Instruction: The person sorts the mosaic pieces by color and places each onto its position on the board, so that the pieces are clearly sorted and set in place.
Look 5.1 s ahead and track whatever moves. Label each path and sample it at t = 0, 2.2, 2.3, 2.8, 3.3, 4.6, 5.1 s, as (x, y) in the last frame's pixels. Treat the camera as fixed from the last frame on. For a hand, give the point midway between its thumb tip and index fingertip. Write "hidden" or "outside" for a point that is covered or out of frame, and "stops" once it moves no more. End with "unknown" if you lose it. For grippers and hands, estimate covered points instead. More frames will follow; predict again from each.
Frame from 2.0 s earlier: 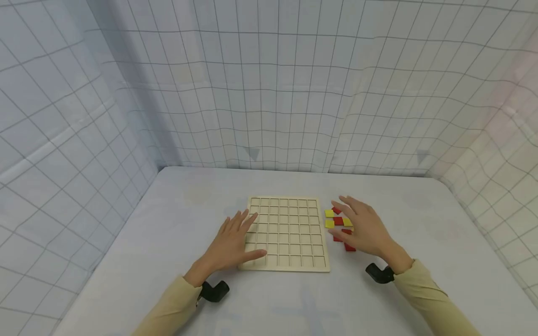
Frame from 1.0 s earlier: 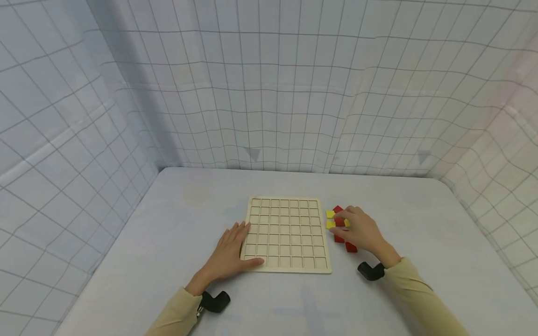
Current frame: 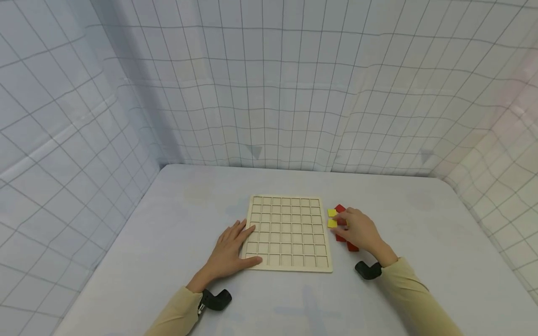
yellow square mosaic tile: (332, 224) (332, 225) (332, 225) (326, 222) (313, 221) (287, 217) (280, 217)
right hand: (324, 227) (326, 227) (325, 226) (318, 224) (306, 222) (281, 216) (273, 216)

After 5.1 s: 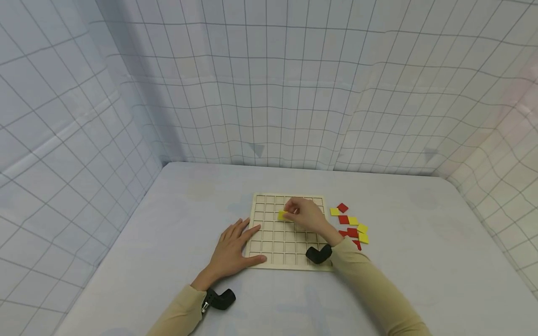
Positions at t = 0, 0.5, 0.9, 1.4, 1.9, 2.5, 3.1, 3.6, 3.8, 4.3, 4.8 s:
right hand: (276, 214) (273, 214) (273, 214) (272, 215) (272, 214) (272, 214) (272, 214) (272, 213) (275, 213) (296, 211) (318, 208)

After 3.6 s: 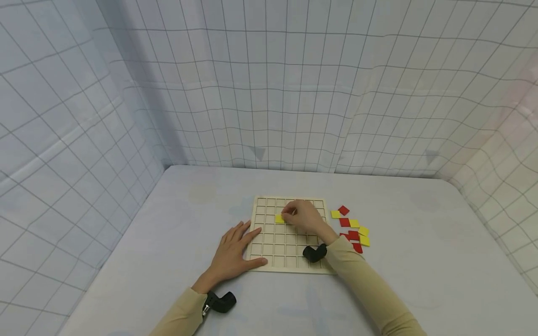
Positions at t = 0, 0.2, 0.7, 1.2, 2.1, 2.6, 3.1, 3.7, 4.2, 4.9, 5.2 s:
right hand: (273, 216) (276, 216) (297, 214) (319, 211) (328, 215) stops

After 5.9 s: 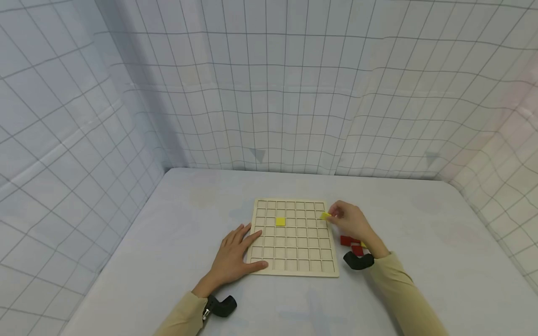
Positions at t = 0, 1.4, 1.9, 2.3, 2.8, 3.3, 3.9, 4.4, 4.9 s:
yellow square mosaic tile: (326, 216) (298, 219) (294, 221) stops
right hand: (320, 216) (291, 218) (287, 220) stops

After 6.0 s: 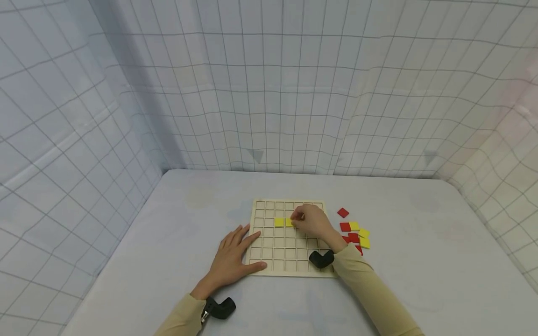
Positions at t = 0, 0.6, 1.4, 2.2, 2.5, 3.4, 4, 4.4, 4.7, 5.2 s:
right hand: (283, 222) (284, 223) (324, 219) (345, 228) (348, 229) (346, 227) (348, 226) stops

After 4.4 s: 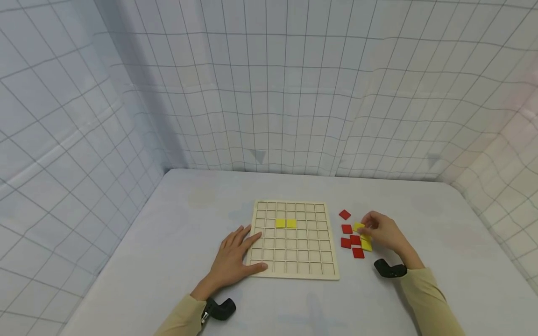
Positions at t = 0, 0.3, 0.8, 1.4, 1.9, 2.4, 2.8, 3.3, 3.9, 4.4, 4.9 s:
yellow square mosaic tile: (359, 227) (359, 226) (358, 222) (341, 220) (321, 220) (308, 222) (305, 223) stops
right hand: (352, 228) (352, 227) (351, 224) (334, 221) (315, 221) (301, 223) (297, 222) stops

